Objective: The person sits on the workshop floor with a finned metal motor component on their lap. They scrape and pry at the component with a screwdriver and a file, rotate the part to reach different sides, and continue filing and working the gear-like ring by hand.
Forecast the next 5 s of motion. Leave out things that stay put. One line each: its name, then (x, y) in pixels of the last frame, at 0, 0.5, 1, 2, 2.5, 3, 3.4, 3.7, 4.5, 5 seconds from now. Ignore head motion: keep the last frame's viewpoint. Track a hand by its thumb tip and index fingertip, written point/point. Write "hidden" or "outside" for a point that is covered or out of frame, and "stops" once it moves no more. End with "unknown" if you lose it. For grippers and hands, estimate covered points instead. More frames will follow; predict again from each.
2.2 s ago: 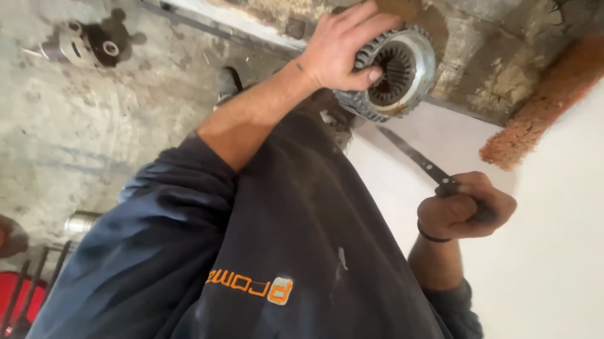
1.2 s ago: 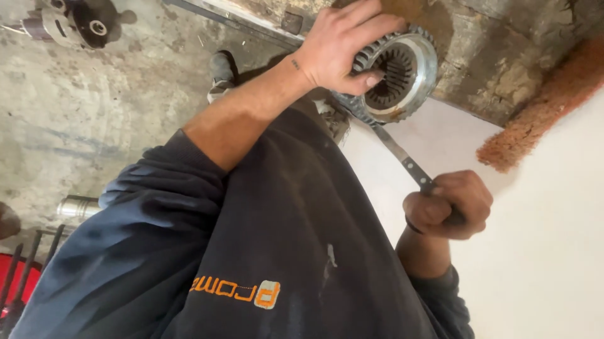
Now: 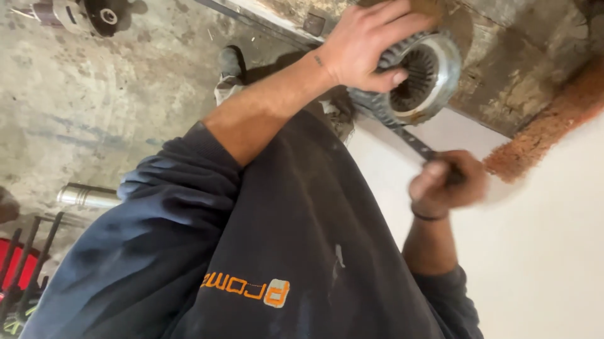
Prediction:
metal gear with splined bore: (413, 78) (418, 78) (419, 82) (423, 82) (424, 87) (434, 94) (437, 96) (435, 93) (431, 95) (438, 90)
black-handled knife: (415, 144) (441, 176) (429, 167) (463, 188) (438, 192) (424, 182) (414, 171) (444, 205) (410, 188) (409, 168)
left hand: (397, 78)/(421, 26) (402, 80)/(428, 24) (404, 80)/(426, 26) (404, 77)/(434, 27) (406, 87)/(431, 37) (415, 98)/(435, 46) (412, 104)/(439, 47) (410, 100)/(436, 46) (409, 102)/(436, 45) (415, 97)/(441, 37)
right hand: (429, 160)/(440, 159) (444, 178)/(460, 174) (451, 185)/(458, 182) (495, 216)/(501, 210) (448, 207)/(450, 197) (413, 196)/(424, 196) (401, 170)/(421, 170) (453, 232)/(451, 227) (412, 203)/(419, 200) (404, 164)/(406, 161)

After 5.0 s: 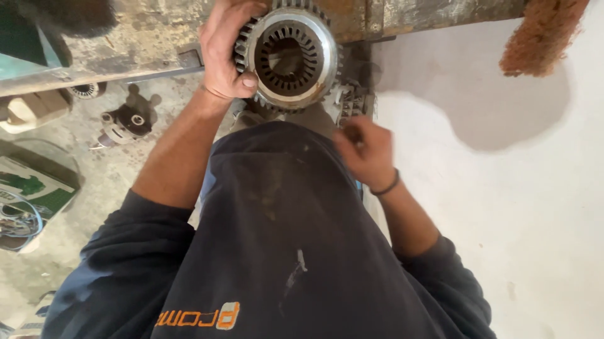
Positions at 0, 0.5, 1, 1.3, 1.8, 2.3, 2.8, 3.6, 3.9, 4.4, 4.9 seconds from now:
metal gear with splined bore: (288, 56) (290, 56) (289, 56) (292, 55) (289, 53) (289, 50) (289, 49) (293, 46) (297, 50) (297, 53) (300, 61)
black-handled knife: (351, 134) (280, 128) (298, 116) (301, 117) (299, 115) (289, 116) (295, 112) (302, 106) (306, 109) (319, 104) hidden
left hand: (254, 83)/(258, 7) (257, 77)/(261, 5) (262, 78)/(263, 7) (262, 72)/(264, 2) (259, 70)/(261, 1) (256, 65)/outside (256, 65)/outside (261, 78)/(243, 3) (265, 76)/(248, 4) (267, 91)/(252, 15) (278, 91)/(255, 20)
right hand: (340, 133)/(345, 128) (272, 127)/(283, 123) (285, 115)/(306, 118) (299, 113)/(313, 117) (290, 112)/(305, 120) (278, 106)/(283, 119) (276, 117)/(285, 116) (272, 104)/(285, 108) (271, 105)/(289, 111) (285, 102)/(311, 105) (353, 163)/(347, 173)

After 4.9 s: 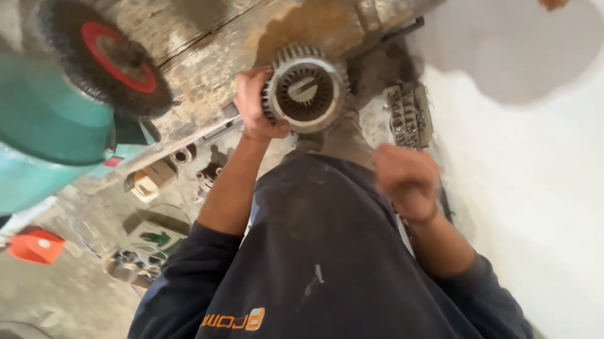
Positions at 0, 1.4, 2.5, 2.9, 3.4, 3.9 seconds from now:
black-handled knife: hidden (304, 144) (314, 157) (383, 8) outside outside
left hand: (291, 119)/(263, 70) (296, 119)/(274, 72) (294, 106)/(268, 66) (303, 115)/(280, 68) (294, 118)/(279, 68) (290, 123)/(274, 71)
right hand: (374, 167)/(372, 177) (333, 167)/(332, 156) (380, 186)/(362, 190) (398, 2)/outside unknown

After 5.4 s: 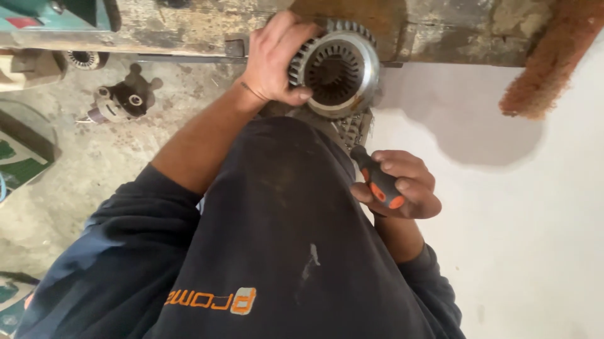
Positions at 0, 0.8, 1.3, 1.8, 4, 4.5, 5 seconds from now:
metal gear with splined bore: (334, 71) (330, 59) (325, 48) (322, 55) hidden (342, 58) hidden
black and orange screwdriver: (368, 168) (351, 145) (346, 107) (341, 115) (363, 134) (394, 145) (397, 150)
left hand: (316, 92)/(312, 28) (314, 78)/(309, 20) (308, 28)/outside (306, 44)/(309, 5) unknown
right hand: (352, 187)/(399, 180) (334, 149)/(362, 127) (376, 119)/(350, 96) (386, 127)/(359, 93) (385, 159)/(377, 137) (506, 209)/(452, 175) (410, 160)/(387, 145)

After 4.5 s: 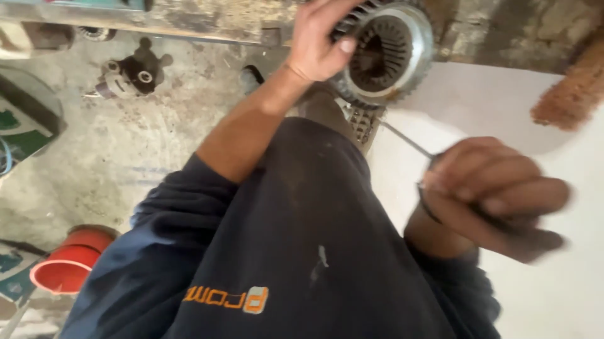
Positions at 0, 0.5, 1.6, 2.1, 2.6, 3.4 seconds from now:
metal gear with splined bore: (380, 53) hidden (399, 51) (404, 48) (397, 48) (398, 55)
black and orange screwdriver: (436, 160) (434, 163) (466, 176) (406, 172) (403, 162) (408, 162)
right hand: (562, 248)/(501, 202) (449, 175)/(423, 156) (587, 267)/(530, 224) (425, 251)/(399, 233) (420, 258)/(393, 215) (434, 265)/(400, 219)

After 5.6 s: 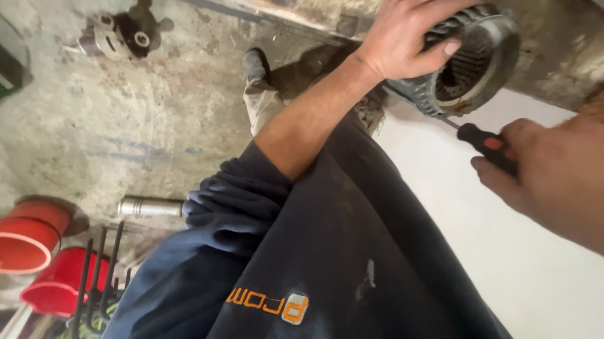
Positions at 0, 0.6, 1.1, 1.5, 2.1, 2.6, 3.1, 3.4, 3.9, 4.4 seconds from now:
metal gear with splined bore: hidden (464, 63) (467, 72) (447, 75) (423, 90) (447, 78) (457, 78) (455, 79) (449, 81) (455, 78)
black-handled knife: hidden outside outside outside outside (536, 175) (494, 176) (460, 151) (467, 153) (460, 158)
black and orange screwdriver: (472, 136) (484, 153) (591, 143) (553, 57) (538, 49) stops
right hand: (479, 166)/(514, 161) (505, 198)/(545, 190) (581, 178)/(603, 169) (551, 89)/(571, 78) outside outside (519, 212)/(560, 213) (462, 175)/(502, 166) (469, 183)/(498, 173) (455, 170)/(473, 160)

